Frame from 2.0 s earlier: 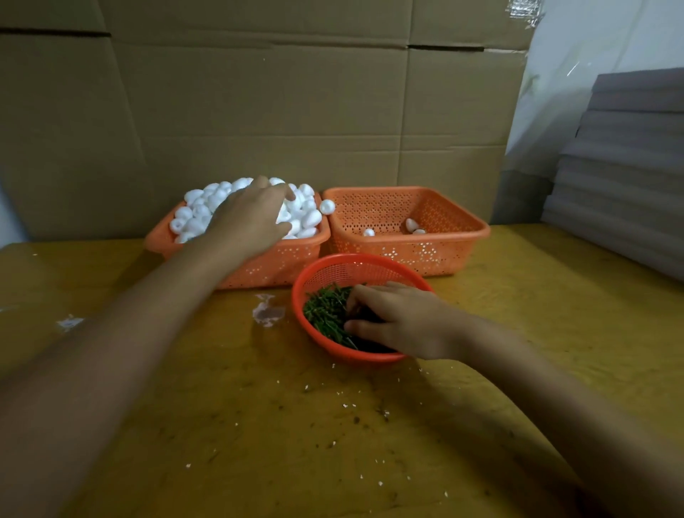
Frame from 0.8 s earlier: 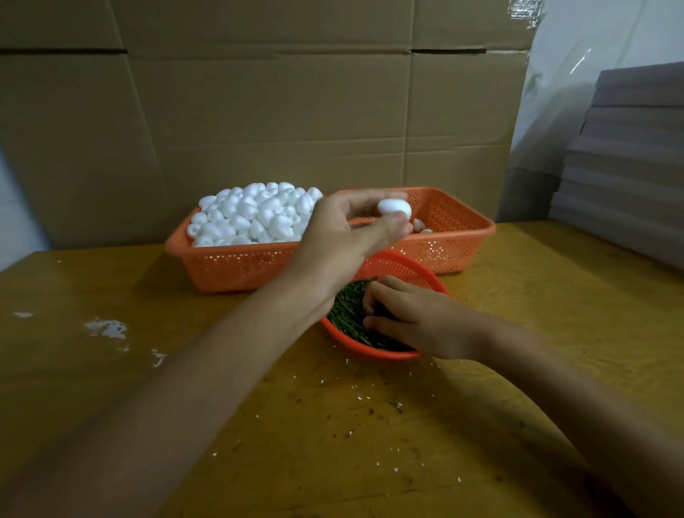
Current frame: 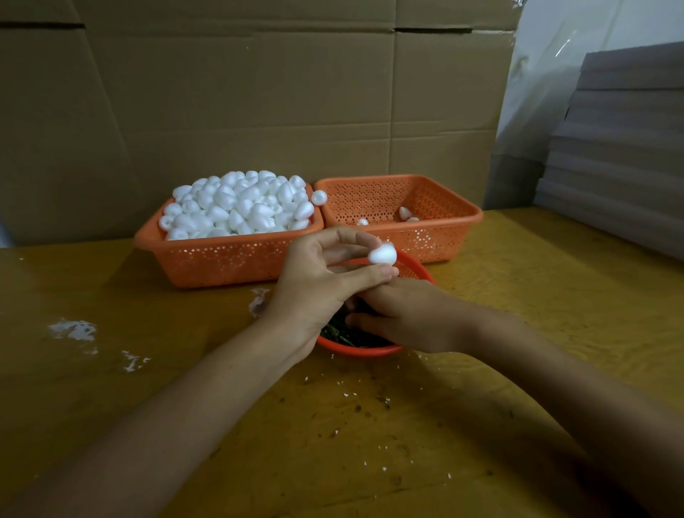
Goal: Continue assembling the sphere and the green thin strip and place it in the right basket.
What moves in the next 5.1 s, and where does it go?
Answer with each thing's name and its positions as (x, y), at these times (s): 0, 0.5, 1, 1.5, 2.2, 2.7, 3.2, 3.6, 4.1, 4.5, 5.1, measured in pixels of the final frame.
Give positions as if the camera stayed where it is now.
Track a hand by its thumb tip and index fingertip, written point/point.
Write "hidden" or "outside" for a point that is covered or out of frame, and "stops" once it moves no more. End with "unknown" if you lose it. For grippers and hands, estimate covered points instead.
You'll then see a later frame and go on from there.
white foam egg-shaped ball: (383, 254) (383, 254) (388, 265) (392, 280) (387, 276) (390, 280) (380, 284) (376, 273) (346, 249) stops
left hand: (394, 276)/(376, 250) (381, 257)/(381, 235) (391, 266)/(386, 247) (395, 282)/(390, 260) (389, 290)/(381, 279) (393, 293)/(395, 277) (393, 285)/(394, 264) (377, 268)/(380, 256) (334, 241)/(346, 229) (325, 240)/(339, 228) (329, 241)/(335, 226)
right hand: (355, 317)/(356, 307) (355, 316)/(355, 306) (355, 314)/(346, 299) (361, 314)/(341, 308) (367, 314)/(347, 303) (364, 313)/(346, 306) (362, 314)/(346, 306) (358, 307)/(360, 312) (384, 246)/(370, 252) (386, 253)/(375, 242) (381, 259)/(374, 255)

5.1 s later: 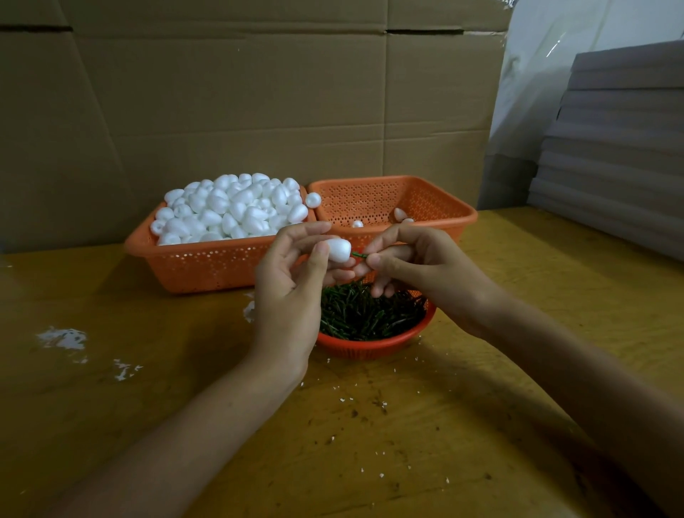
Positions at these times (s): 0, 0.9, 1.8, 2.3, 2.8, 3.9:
white foam egg-shaped ball: (338, 250) (340, 255) (358, 262) (359, 262) (362, 267) (355, 262)
left hand: (324, 244)/(329, 228) (325, 249)/(331, 235) (353, 257)/(359, 242) (355, 259)/(363, 244) (359, 265)/(368, 252) (362, 266)/(359, 247)
right hand: (376, 261)/(369, 258) (369, 264)/(369, 261) (362, 281)/(375, 264) stops

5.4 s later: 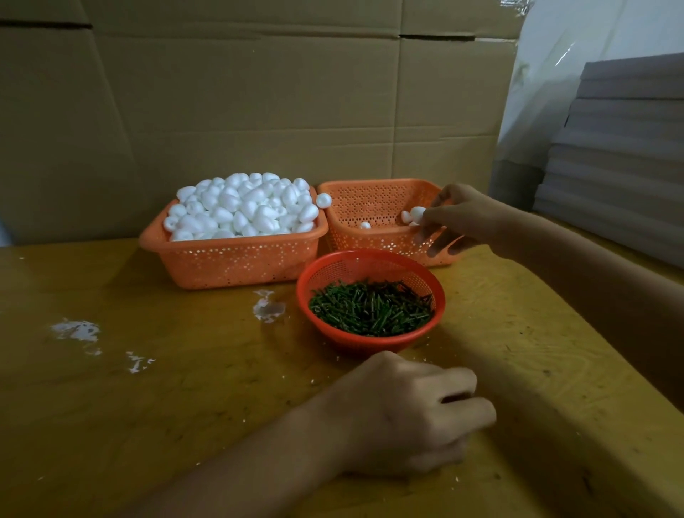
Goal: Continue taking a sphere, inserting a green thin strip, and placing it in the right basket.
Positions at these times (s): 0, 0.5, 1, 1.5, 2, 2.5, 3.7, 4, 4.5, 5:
white foam egg-shaped ball: hidden hidden hidden hidden hidden (290, 247) (296, 302) (308, 306) (322, 319) (316, 313)
right hand: (412, 214)/(423, 214) (350, 316)/(346, 295) (365, 323)/(357, 311) (337, 327)/(343, 302) (337, 326)/(346, 306) (356, 290)/(351, 285) (360, 294)/(371, 309) stops

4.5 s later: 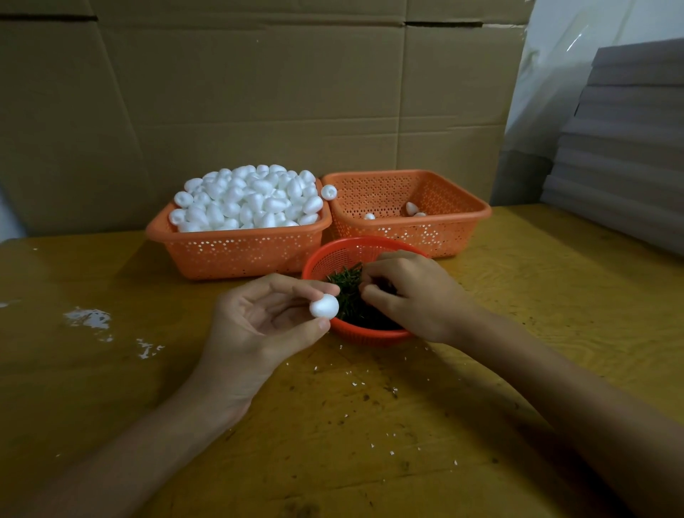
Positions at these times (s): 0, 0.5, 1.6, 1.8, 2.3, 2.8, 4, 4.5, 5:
white foam egg-shaped ball: (325, 307) (319, 301) (309, 292) (302, 292) (306, 296) (308, 293) (299, 291) (307, 300) (311, 304)
left hand: (331, 327)/(319, 299) (331, 311)/(324, 282) (311, 305)/(312, 276) (312, 304)/(313, 273) (318, 309)/(315, 279) (308, 296)/(311, 274) (295, 302)/(298, 286) (317, 317)/(305, 296) (324, 322)/(308, 294)

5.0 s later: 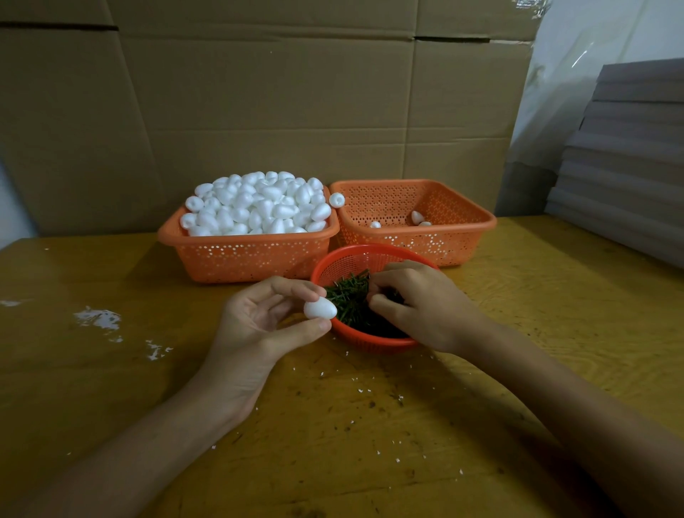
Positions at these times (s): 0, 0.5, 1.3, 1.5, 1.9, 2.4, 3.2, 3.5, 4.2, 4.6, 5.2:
white foam egg-shaped ball: (321, 310) (317, 304) (313, 296) (313, 297) (314, 299) (312, 294) (307, 290) (305, 291) (324, 304) (322, 302) (325, 288)
left hand: (333, 328)/(318, 300) (335, 319)/(318, 293) (316, 303)/(312, 274) (313, 301)/(314, 274) (323, 304)/(317, 283) (307, 294)/(309, 273) (302, 291)/(304, 275) (296, 287)/(301, 272) (323, 315)/(321, 294) (320, 308)/(320, 287) (322, 308)/(320, 264)
right hand: (368, 295)/(382, 310) (370, 295)/(383, 311) (369, 294)/(382, 310) (369, 296)/(383, 311) (369, 294)/(383, 310) (369, 293)/(383, 309) (348, 308)/(359, 318) (351, 302)/(361, 313) (343, 304)/(349, 314) (344, 301)/(352, 317) (349, 291)/(352, 312)

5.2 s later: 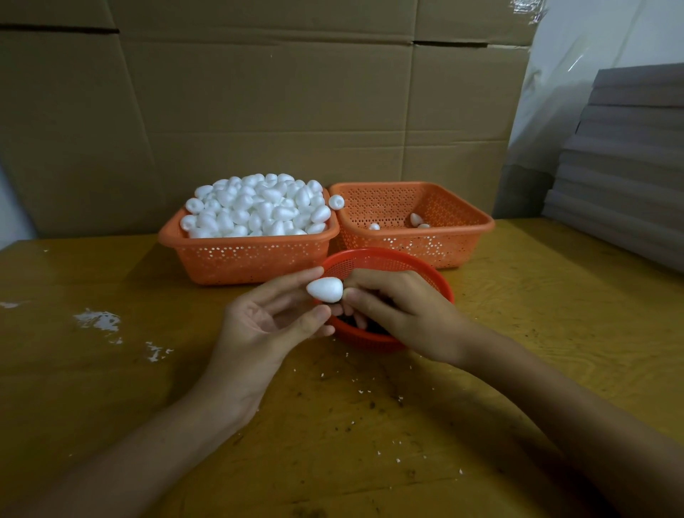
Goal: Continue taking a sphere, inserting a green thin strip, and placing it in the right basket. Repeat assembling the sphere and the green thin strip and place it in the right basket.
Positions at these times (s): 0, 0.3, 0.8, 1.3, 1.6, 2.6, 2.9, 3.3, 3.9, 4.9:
white foam egg-shaped ball: (325, 289) (328, 291) (327, 290) (428, 195) (458, 215) hidden hidden hidden hidden hidden
thin green stem: hidden hidden hidden (438, 210) (463, 225) hidden hidden hidden hidden hidden
left hand: (323, 310)/(320, 266) (326, 303)/(324, 274) (326, 303)/(322, 280) (322, 313)/(332, 288) (322, 312)/(331, 309) (325, 314)/(331, 314) (328, 316)/(331, 317) (330, 319)/(335, 319) (321, 307)/(326, 309) (279, 203)/(281, 206)
right hand: (349, 293)/(352, 313) (343, 304)/(348, 322) (343, 302)/(349, 324) (431, 214)/(424, 241) (461, 225)/(454, 250) (384, 249)/(381, 262) (359, 306)/(347, 297) (358, 309)/(349, 303) (355, 311)/(353, 307) (363, 307)/(364, 293)

